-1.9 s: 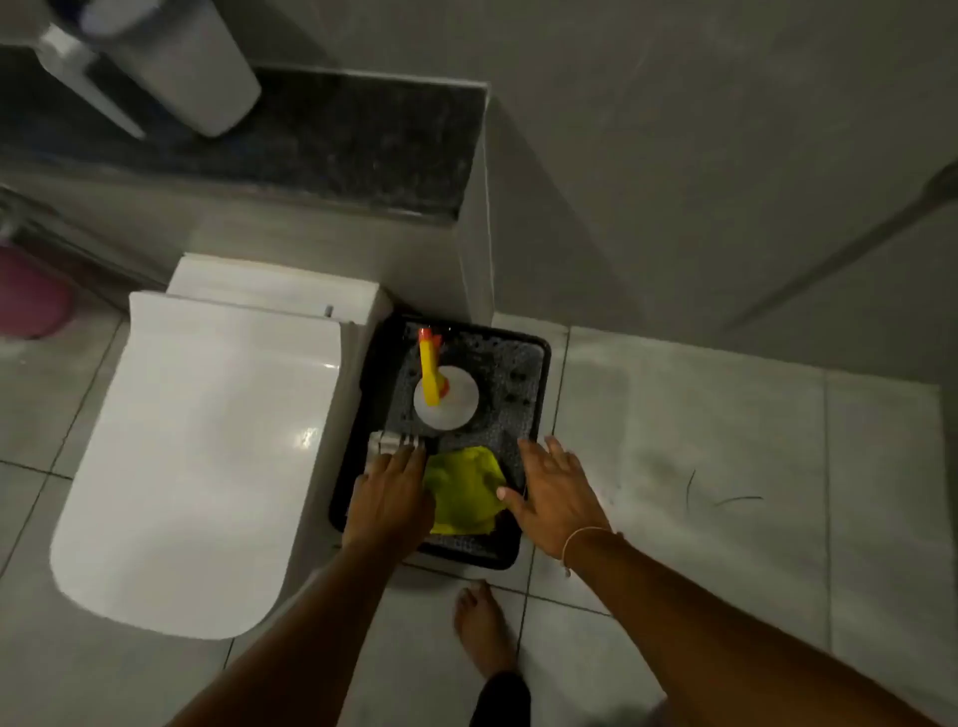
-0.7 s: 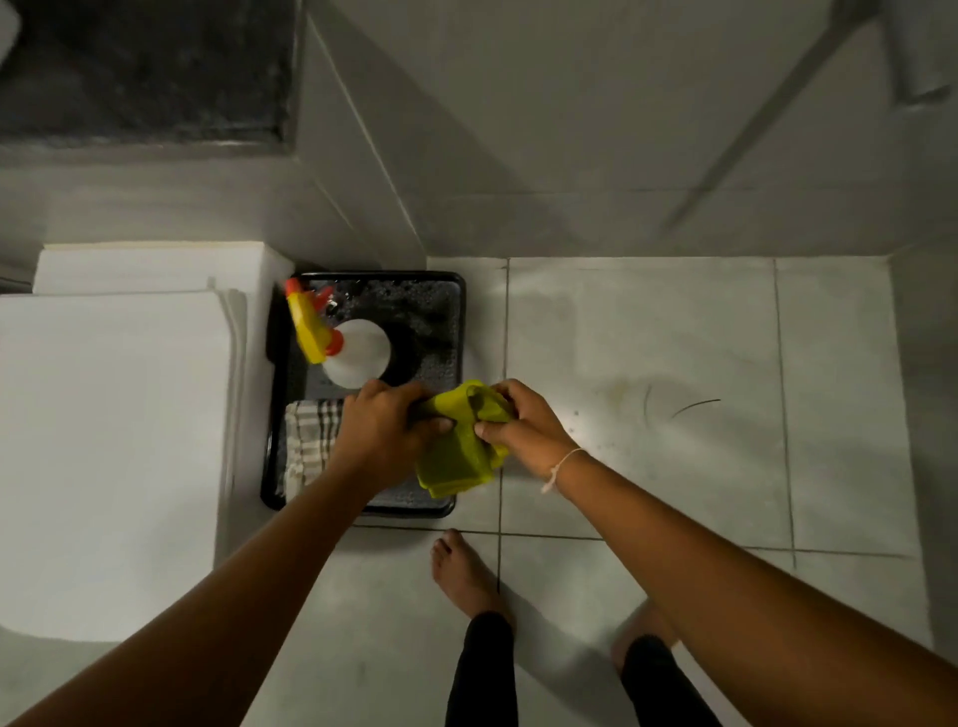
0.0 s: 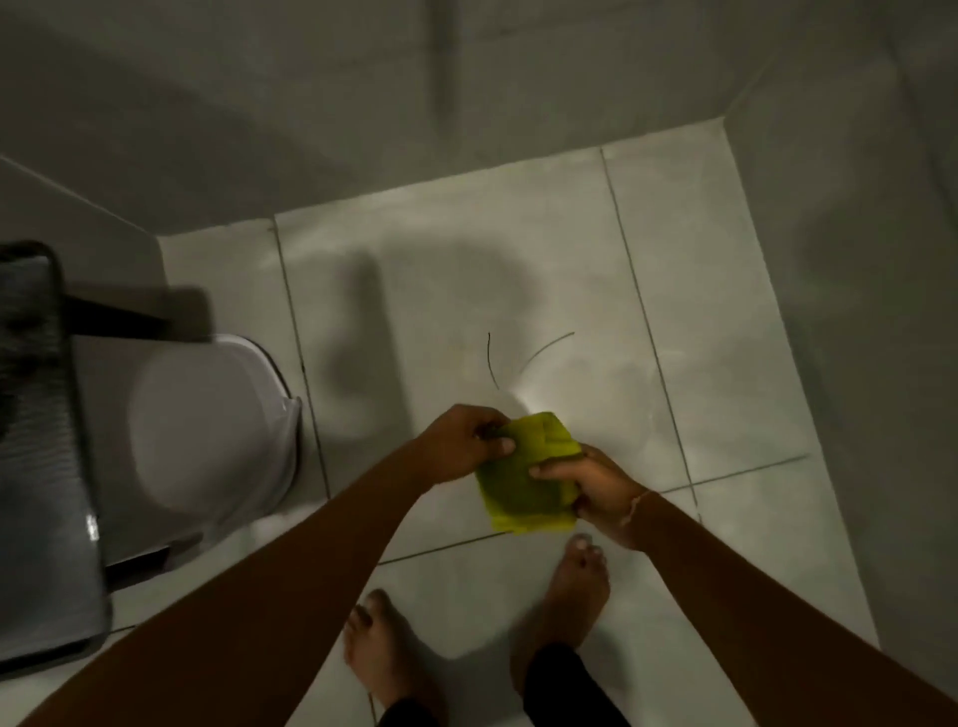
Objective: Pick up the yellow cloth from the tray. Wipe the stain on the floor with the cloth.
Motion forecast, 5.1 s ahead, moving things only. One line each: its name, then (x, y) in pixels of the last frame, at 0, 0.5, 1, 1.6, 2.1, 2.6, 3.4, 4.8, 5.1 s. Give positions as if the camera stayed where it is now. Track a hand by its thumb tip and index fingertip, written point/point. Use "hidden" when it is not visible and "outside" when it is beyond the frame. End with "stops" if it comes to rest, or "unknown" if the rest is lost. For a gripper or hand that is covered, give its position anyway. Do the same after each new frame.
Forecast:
yellow cloth: (528, 474) (561, 414) (547, 410) (616, 331) (578, 386) (538, 311) (512, 356) (427, 421) (430, 398)
left hand: (509, 447)/(511, 437) (400, 357)/(390, 325) (397, 348)/(378, 310) stops
right hand: (529, 475)/(520, 450) (549, 441)/(545, 407) (538, 446)/(524, 400) (585, 344)/(606, 315) (573, 422)/(556, 378) (512, 336)/(520, 301) (507, 392)/(488, 349) (432, 456)/(403, 427) (422, 435)/(403, 402)

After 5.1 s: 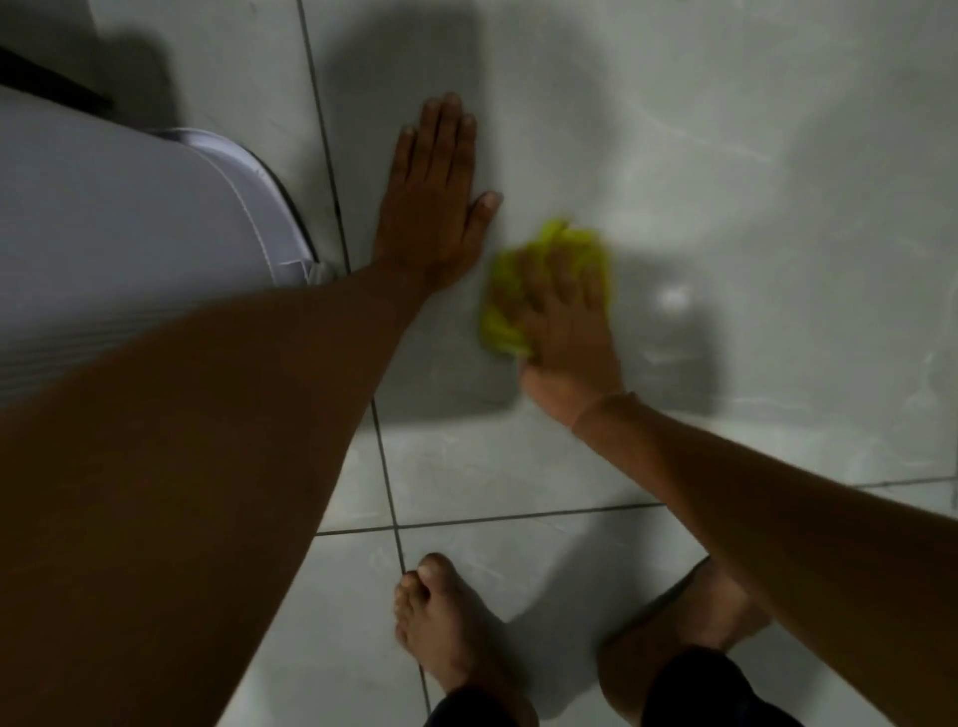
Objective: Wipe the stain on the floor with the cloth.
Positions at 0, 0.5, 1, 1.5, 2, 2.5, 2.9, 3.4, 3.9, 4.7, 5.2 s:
yellow cloth: (546, 288) (550, 422) (737, 376) (881, 235) (796, 160) (782, 73) outside (569, 323) (632, 438) (860, 277) (906, 62)
right hand: (532, 349)/(502, 289) (567, 482)/(506, 454) (726, 439)/(691, 364) (798, 247)/(841, 199) (770, 218)/(744, 165) (737, 140)/(723, 76) (619, 81)/(599, 7) (559, 380)/(513, 335) (639, 482)/(589, 460) (818, 315)/(827, 252) (831, 91)/(875, 16)

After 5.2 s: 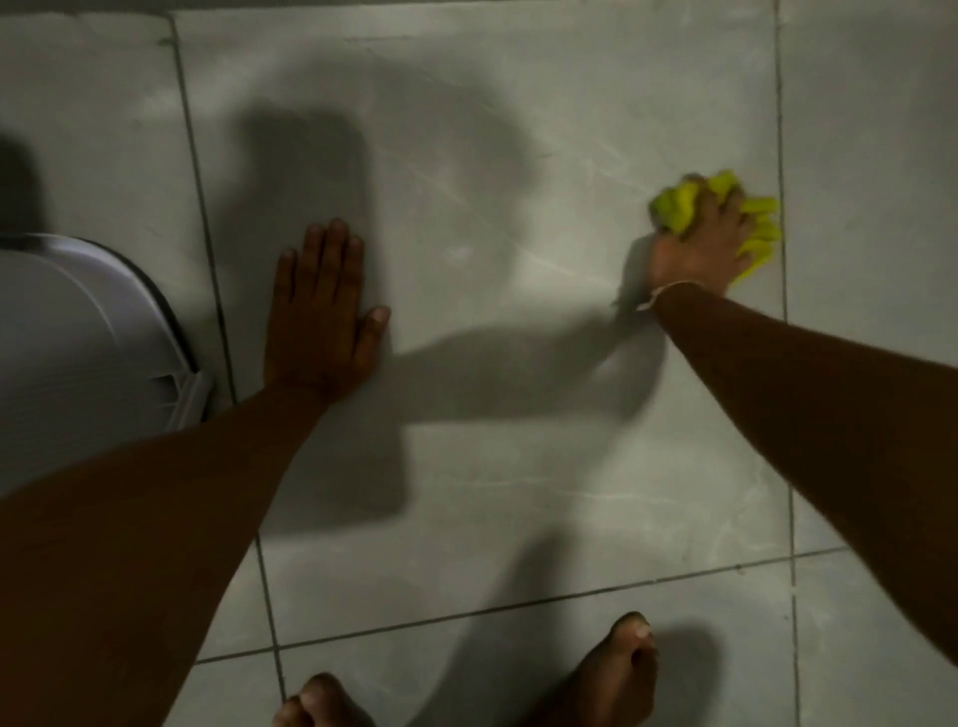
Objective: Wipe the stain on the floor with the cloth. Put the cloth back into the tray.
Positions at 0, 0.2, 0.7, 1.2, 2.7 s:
yellow cloth: (717, 223) (586, 321) (552, 377) (629, 334) hidden
right hand: (666, 238)/(694, 184) (571, 378)/(545, 347) (551, 424)/(509, 388) (584, 359)/(590, 313) unknown

